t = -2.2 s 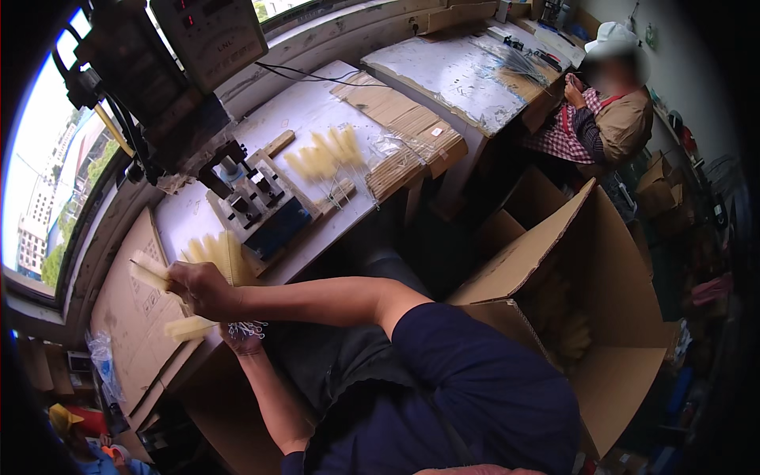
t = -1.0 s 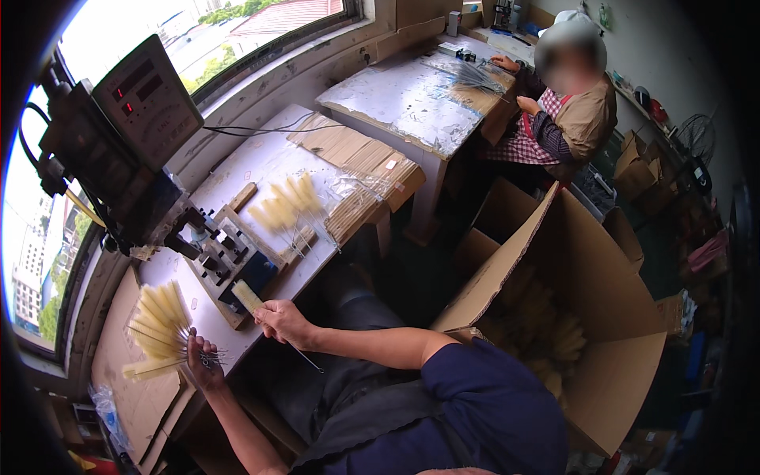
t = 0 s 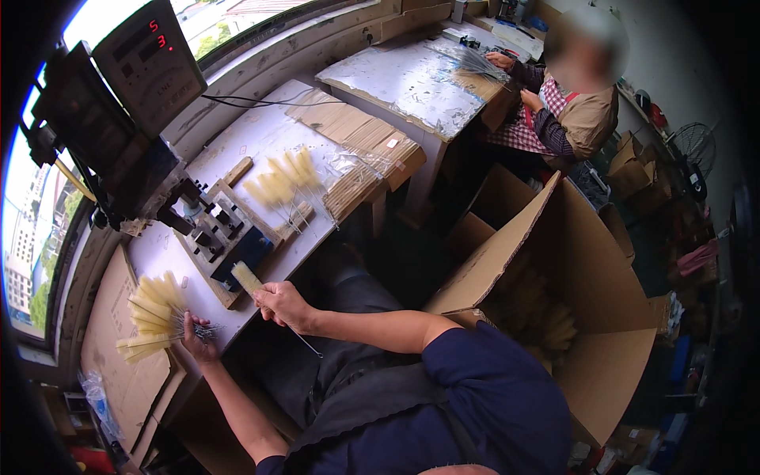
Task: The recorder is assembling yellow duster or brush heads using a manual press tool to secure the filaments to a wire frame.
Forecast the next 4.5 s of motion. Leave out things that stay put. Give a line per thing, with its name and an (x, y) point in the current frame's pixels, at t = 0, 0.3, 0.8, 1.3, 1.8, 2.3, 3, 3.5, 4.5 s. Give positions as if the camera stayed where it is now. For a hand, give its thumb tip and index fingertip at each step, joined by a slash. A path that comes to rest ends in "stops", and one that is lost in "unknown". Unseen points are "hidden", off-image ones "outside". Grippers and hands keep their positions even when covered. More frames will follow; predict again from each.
bunch of yellow bottle brushes: (161, 318) (163, 319) (168, 322) (166, 324) (163, 330) (169, 328) (165, 324) (164, 325) (172, 330)
yellow bottle brush: (265, 300) (267, 301) (259, 276) (232, 257) (201, 218) (224, 259) (260, 237) (257, 232) hidden
right hand: (256, 292)/(259, 305) (257, 294)/(261, 307) (249, 262)/(247, 275) (218, 243)/(219, 253) (216, 212)/(209, 245) (205, 245)/(207, 261) (248, 222)/(244, 236) (238, 220)/(239, 232) (231, 242)/(230, 244)

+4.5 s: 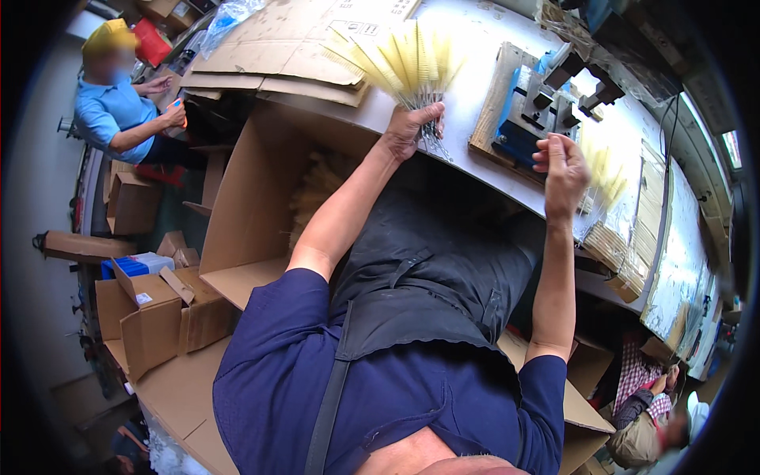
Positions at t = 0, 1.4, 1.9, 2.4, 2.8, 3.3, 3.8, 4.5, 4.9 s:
bunch of yellow bottle brushes: (410, 75) (414, 73) (414, 75) (414, 73) (415, 74) (414, 80) (445, 102) (424, 85) (422, 83)
yellow bottle brush: hidden (560, 98) (523, 132) (565, 162) (570, 167) (590, 164) hidden hidden hidden
yellow bottle brush: hidden hidden hidden hidden hidden hidden (507, 117) (541, 142) (559, 99)
left hand: (444, 108)/(442, 106) (455, 112)/(448, 108) (454, 114)/(449, 111) (450, 113)/(446, 109) (447, 109)/(444, 109) (448, 111)/(444, 106) (477, 163)/(478, 142) (456, 118)/(459, 118) (457, 119)/(457, 117)
right hand: (555, 140)/(549, 135) (577, 118)/(538, 115) (531, 110)/(514, 112) (577, 142)/(562, 147) (579, 143)/(567, 149) (605, 160)/(614, 162) (499, 101)/(501, 102) (551, 117)/(532, 119) (576, 114)/(536, 109)

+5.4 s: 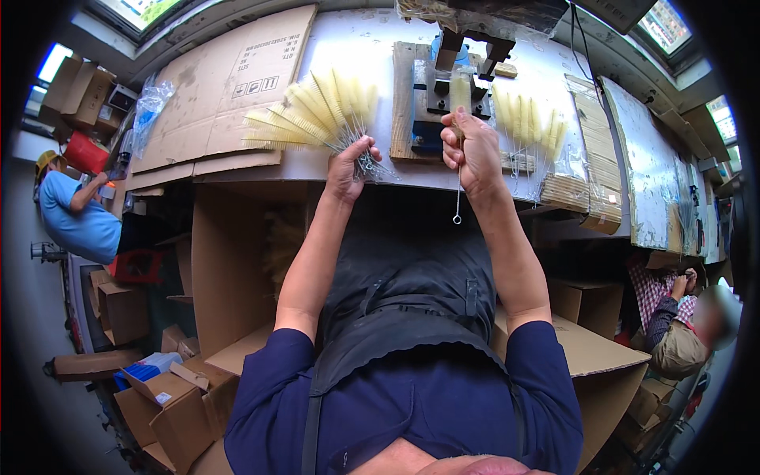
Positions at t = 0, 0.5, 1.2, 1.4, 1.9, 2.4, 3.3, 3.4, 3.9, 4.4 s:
bunch of yellow bottle brushes: (327, 119) (323, 115) (322, 118) (335, 121) (371, 131) (337, 140) (308, 110) stops
yellow bottle brush: (460, 131) (487, 132) (547, 142) (553, 145) stops
yellow bottle brush: hidden hidden hidden hidden hidden (444, 125) (426, 90) (426, 96) (475, 131) (484, 130)
left hand: (366, 138)/(368, 137) (365, 138)/(366, 138) (363, 137)/(362, 134) (381, 148)/(377, 139) (401, 184)/(399, 171) (391, 174)/(387, 163) (359, 131)/(353, 124) (359, 132)/(353, 125) (354, 135)/(348, 128) (354, 136)/(350, 130)
right hand: (461, 109)/(447, 121) (486, 103)/(475, 114) (566, 123)/(583, 122) (505, 127)/(499, 126) (387, 127)/(387, 118) (447, 114)/(425, 133) (453, 70)/(429, 82) (441, 74)/(425, 83) (479, 106)/(464, 117) (485, 101)/(477, 115)

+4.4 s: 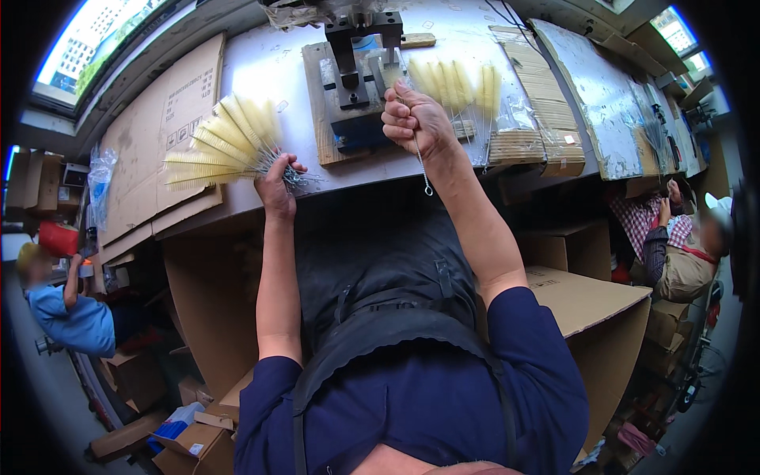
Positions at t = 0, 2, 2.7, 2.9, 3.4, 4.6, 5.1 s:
bunch of yellow bottle brushes: (237, 145) (233, 161) (241, 155) (241, 156) (243, 153) (242, 193) (251, 181)
yellow bottle brush: hidden (370, 113) (347, 112) (384, 116) (412, 110) hidden hidden
left hand: (286, 156)/(282, 150) (291, 158)/(284, 154) (302, 156)/(291, 152) (299, 158)/(291, 153) (299, 157)/(292, 152) (309, 192)/(304, 181) (315, 190)/(309, 180)
right hand: (401, 82)/(396, 99) (365, 89)/(357, 96) (338, 88)/(330, 100) (382, 98)/(369, 111) (403, 86)/(398, 100) (368, 91)/(348, 102) (364, 79)/(345, 97)

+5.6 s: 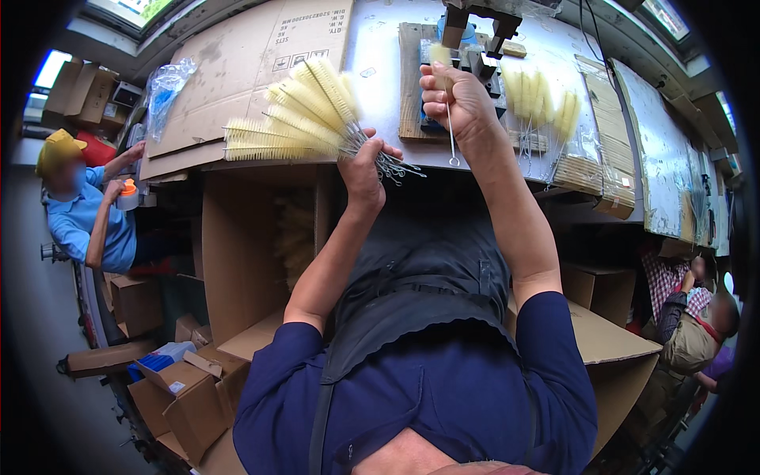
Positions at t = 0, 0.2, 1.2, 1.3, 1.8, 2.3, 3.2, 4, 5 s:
bunch of yellow bottle brushes: (313, 119) (312, 109) (324, 107) (325, 106) (323, 107) (356, 117) (317, 115) (323, 102) (327, 103)
yellow bottle brush: (445, 90) (463, 110) (496, 112) (497, 111) (506, 114) hidden hidden hidden hidden
yellow bottle brush: hidden hidden hidden hidden hidden hidden (474, 118) (463, 53) (495, 111)
left hand: (380, 142)/(374, 133) (374, 132)/(368, 123) (383, 127)/(378, 121) (384, 126)/(378, 120) (379, 122)/(382, 124) (408, 145)/(403, 123) (375, 134)/(367, 113) (381, 127)/(372, 109) (384, 131)/(376, 112)
right hand: (439, 61)/(423, 70) (463, 86)/(448, 95) (492, 91)/(483, 106) (491, 90)/(483, 105) (503, 85)/(495, 99) (466, 104)/(463, 101) (479, 98)/(462, 112) (477, 52)/(439, 71) (499, 90)/(490, 102)

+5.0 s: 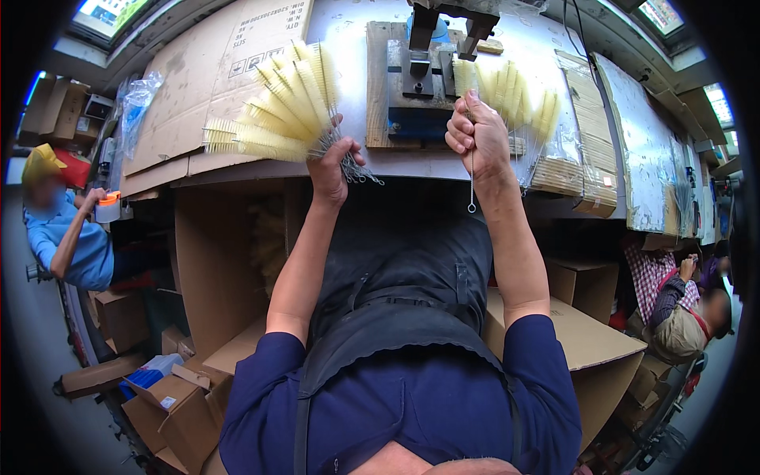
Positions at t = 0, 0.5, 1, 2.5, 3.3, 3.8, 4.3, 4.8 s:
bunch of yellow bottle brushes: (291, 113) (301, 106) (292, 108) (279, 127) (286, 108) stops
yellow bottle brush: (469, 115) (510, 121) hidden hidden hidden hidden hidden hidden
yellow bottle brush: hidden hidden hidden (437, 121) (442, 47) (404, 107) (467, 117) (460, 116)
left hand: (351, 139)/(342, 119) (350, 138)/(343, 119) (337, 135)/(333, 117) (337, 145)/(328, 134) (344, 126)/(335, 117) (341, 131)/(334, 123) stops
right hand: (474, 92)/(464, 106) (512, 97)/(497, 111) (474, 112)/(471, 113) (442, 93)/(422, 107) (458, 57)/(412, 77) (416, 80)/(389, 100) (476, 98)/(467, 108) (465, 96)/(472, 114)

